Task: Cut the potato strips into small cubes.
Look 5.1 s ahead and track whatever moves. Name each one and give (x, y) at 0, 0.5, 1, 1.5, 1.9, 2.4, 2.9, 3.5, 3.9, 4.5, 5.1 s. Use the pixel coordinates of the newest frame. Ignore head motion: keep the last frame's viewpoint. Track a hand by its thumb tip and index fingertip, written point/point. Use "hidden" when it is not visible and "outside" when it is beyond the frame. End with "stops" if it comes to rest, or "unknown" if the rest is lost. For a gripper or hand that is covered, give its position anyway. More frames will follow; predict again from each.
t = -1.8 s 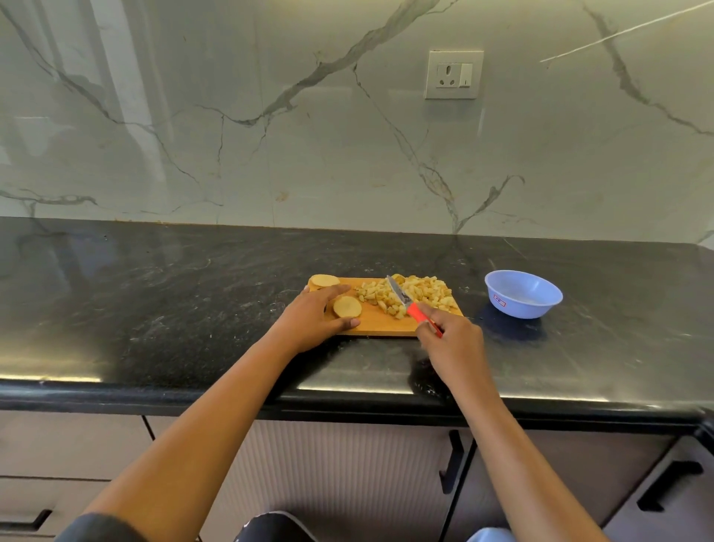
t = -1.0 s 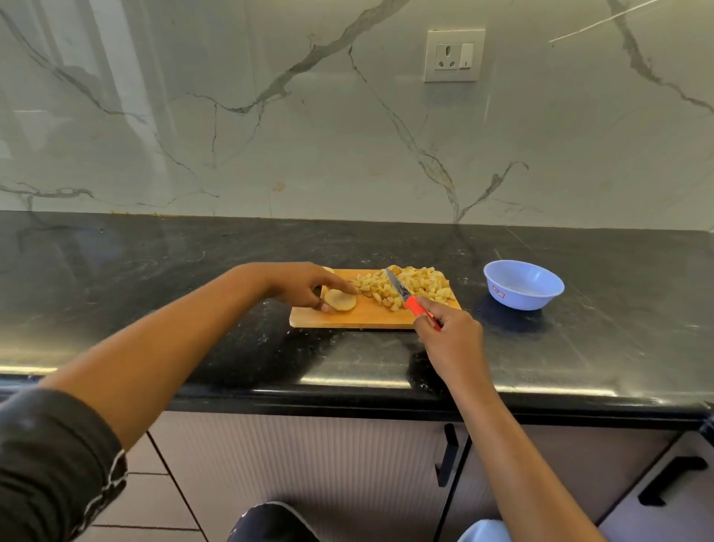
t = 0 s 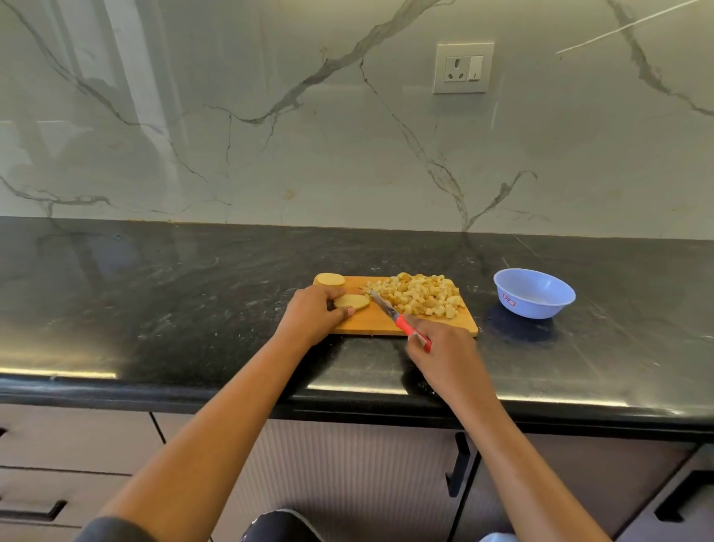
red-handled knife: (398, 320) (393, 317) (382, 307) (373, 313) (377, 307) (371, 308) (365, 316) (362, 310) (357, 312) (357, 310) (349, 315)
left hand: (353, 305)/(343, 281) (356, 305)/(351, 291) (355, 304)/(349, 291) (357, 304)/(350, 291) (352, 308)/(341, 288) (351, 305)/(340, 290) (352, 306)/(341, 291) (345, 305)/(337, 292) stops
right hand: (410, 331)/(401, 305) (407, 326)/(393, 307) (387, 307)/(376, 289) (378, 321)/(374, 316) (382, 310)/(372, 288) (372, 307)/(365, 291) (371, 326)/(365, 295) (365, 312)/(357, 294) (358, 324)/(352, 307) (357, 313)/(350, 292) (353, 327)/(347, 295)

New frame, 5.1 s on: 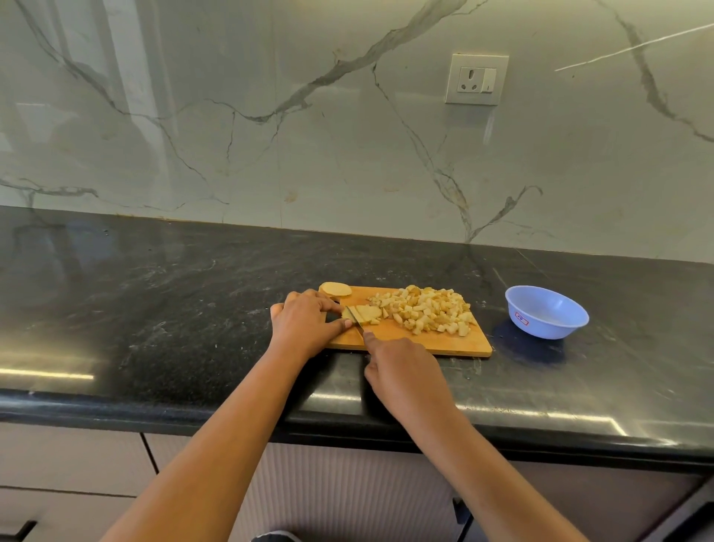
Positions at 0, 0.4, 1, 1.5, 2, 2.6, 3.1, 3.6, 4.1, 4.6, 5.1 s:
red-handled knife: (363, 332) (379, 327) (411, 313) (410, 308) (393, 324) (406, 319) (402, 332) (387, 324) (393, 338) (386, 327) (394, 349)
round potato slice: (361, 314) (368, 309) (378, 301) (376, 303) (376, 303) hidden hidden hidden hidden hidden hidden
round potato slice: (336, 288) (336, 288) (336, 288) (336, 288) (330, 281) (355, 325) stops
left hand: (350, 316)/(340, 302) (355, 313)/(347, 298) (369, 295)/(364, 285) (332, 282)/(326, 260) (339, 285)/(329, 262) (349, 333)/(363, 296) (360, 331)/(356, 317) (361, 331)/(357, 320) (361, 332)/(353, 320) (354, 344)/(355, 329) (353, 339)/(357, 325)
right hand: (367, 345)/(360, 310) (387, 341)/(378, 302) (418, 332)/(415, 304) (417, 327)/(414, 301) (406, 344)/(397, 317) (419, 330)/(411, 305) (417, 343)/(404, 321) (400, 323)/(383, 306) (406, 341)/(386, 324) (400, 330)/(382, 309) (407, 353)/(385, 333)

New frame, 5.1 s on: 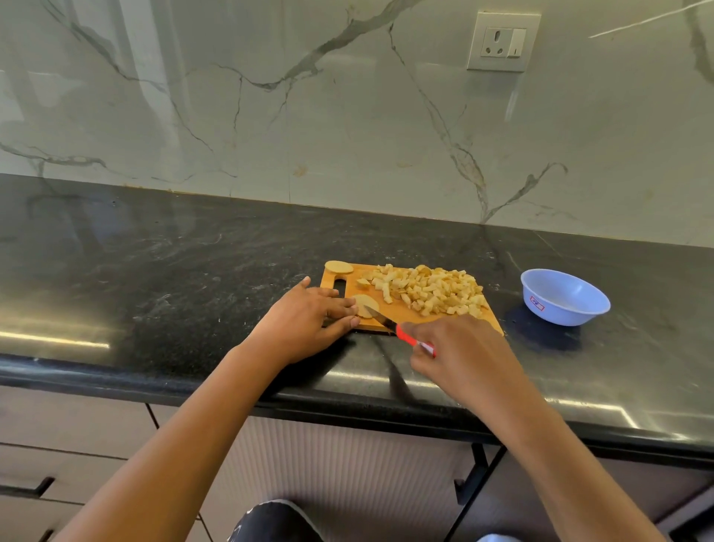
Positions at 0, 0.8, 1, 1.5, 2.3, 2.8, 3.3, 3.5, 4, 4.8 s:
red-handled knife: (399, 330) (381, 312) (377, 316) (421, 347) (424, 331) (403, 321) (396, 318) (401, 316) (384, 316) (378, 320)
left hand: (358, 318)/(362, 304) (353, 314)/(356, 298) (352, 312)/(356, 298) (348, 305)/(353, 292) (360, 310)/(371, 295) (372, 302)/(362, 289) (374, 301)/(361, 288) (374, 304)/(360, 285) (366, 300)/(358, 288) (362, 298)/(353, 289)
right hand: (414, 335)/(391, 313) (388, 320)/(377, 295) (384, 319)/(371, 295) (436, 347)/(410, 316) (438, 339)/(420, 311) (409, 326)/(398, 299) (401, 322)/(391, 294) (410, 320)/(399, 291) (388, 319)/(379, 290) (385, 321)/(374, 292)

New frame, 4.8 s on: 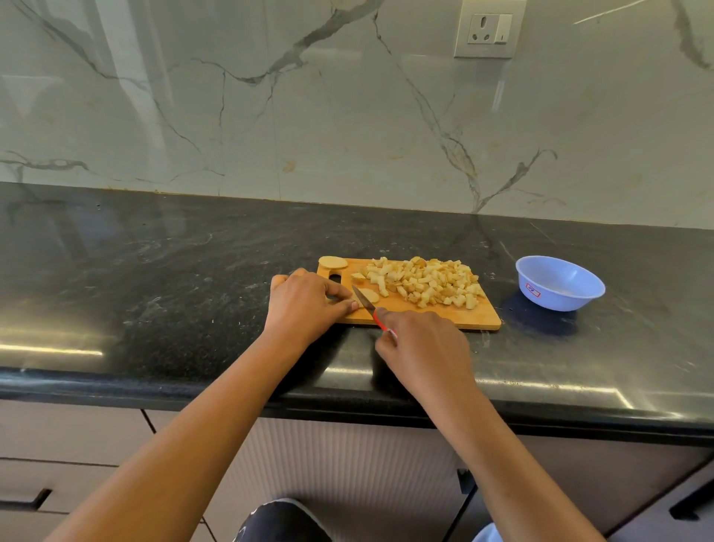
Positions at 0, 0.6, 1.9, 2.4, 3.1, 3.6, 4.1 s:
red-handled knife: (375, 314) (382, 319) (417, 296) (424, 292) stops
round potato slice: (363, 296) (360, 298) (368, 294) (368, 294) (376, 290) (373, 283) (372, 283)
left hand: (358, 293)/(349, 284) (351, 296)/(343, 283) (364, 281)/(358, 277) (345, 292)/(347, 273) (379, 303)/(373, 290) (385, 295)/(375, 268) (328, 256)/(323, 233)
right hand: (382, 315)/(370, 286) (389, 324)/(379, 291) (428, 308)/(421, 281) (437, 305)/(432, 278) (436, 305)/(433, 279) (438, 303)/(435, 279) (441, 301)/(436, 277)

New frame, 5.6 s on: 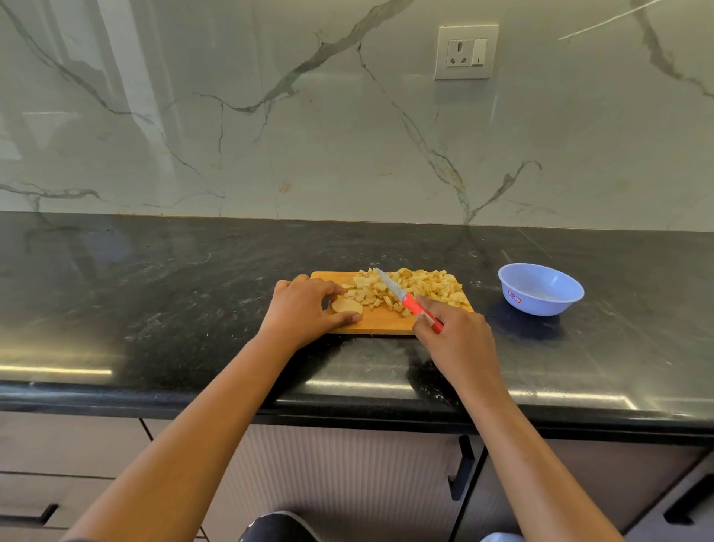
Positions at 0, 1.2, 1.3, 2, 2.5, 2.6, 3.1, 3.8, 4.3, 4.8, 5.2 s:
red-handled knife: (406, 300) (374, 314) (376, 312) (379, 306) (372, 308) (376, 300) (409, 288) (382, 311) (373, 309) (377, 321) (385, 312)
left hand: (359, 309)/(345, 284) (348, 317)/(343, 305) (351, 320)/(342, 304) (349, 319)/(338, 299) (347, 318)/(339, 302) (348, 318)/(340, 298) (351, 286)/(351, 285) (348, 311)/(333, 295) (349, 311)/(340, 297) stops
right hand: (417, 311)/(413, 290) (389, 321)/(376, 300) (390, 318)/(377, 299) (395, 311)/(381, 293) (385, 312)/(371, 294) (389, 303)/(375, 285) (422, 301)/(416, 279) (398, 321)/(385, 299) (387, 314)/(374, 295) (388, 321)/(369, 303) (401, 317)/(383, 297)

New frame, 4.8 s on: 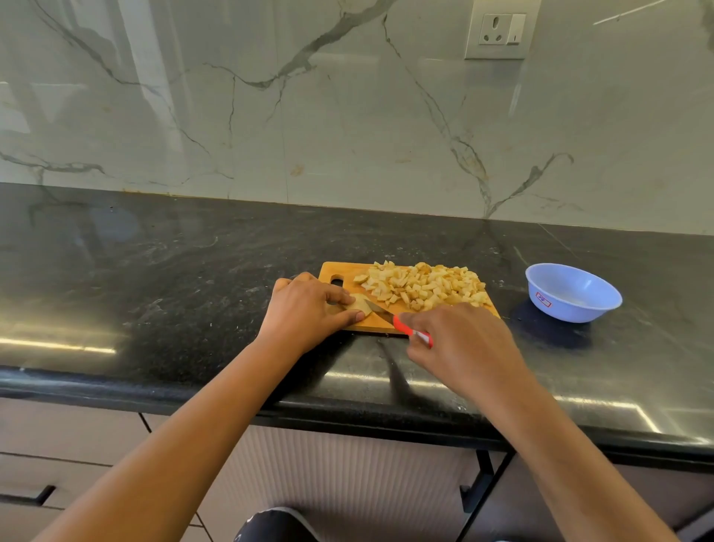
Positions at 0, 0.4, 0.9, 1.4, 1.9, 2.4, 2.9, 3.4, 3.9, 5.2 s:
red-handled knife: (396, 321) (407, 313) (381, 304) (392, 330) (385, 312) (368, 314) (404, 350) (435, 306) (434, 309) (400, 324)
left hand: (363, 309)/(353, 291) (362, 307)/(354, 291) (360, 308)/(349, 292) (359, 306)/(347, 290) (350, 301)/(343, 292) (350, 297)/(343, 290) (351, 300)/(345, 290) (366, 310)/(381, 295) (348, 316)/(378, 305) (363, 309)/(361, 296)
right hand: (409, 322)/(388, 301) (425, 319)/(405, 295) (394, 308)/(381, 286) (410, 336)/(389, 315) (398, 315)/(384, 290) (374, 317)/(362, 301) (424, 359)/(397, 333) (449, 323)/(440, 297) (446, 324)/(441, 296) (413, 331)/(397, 301)

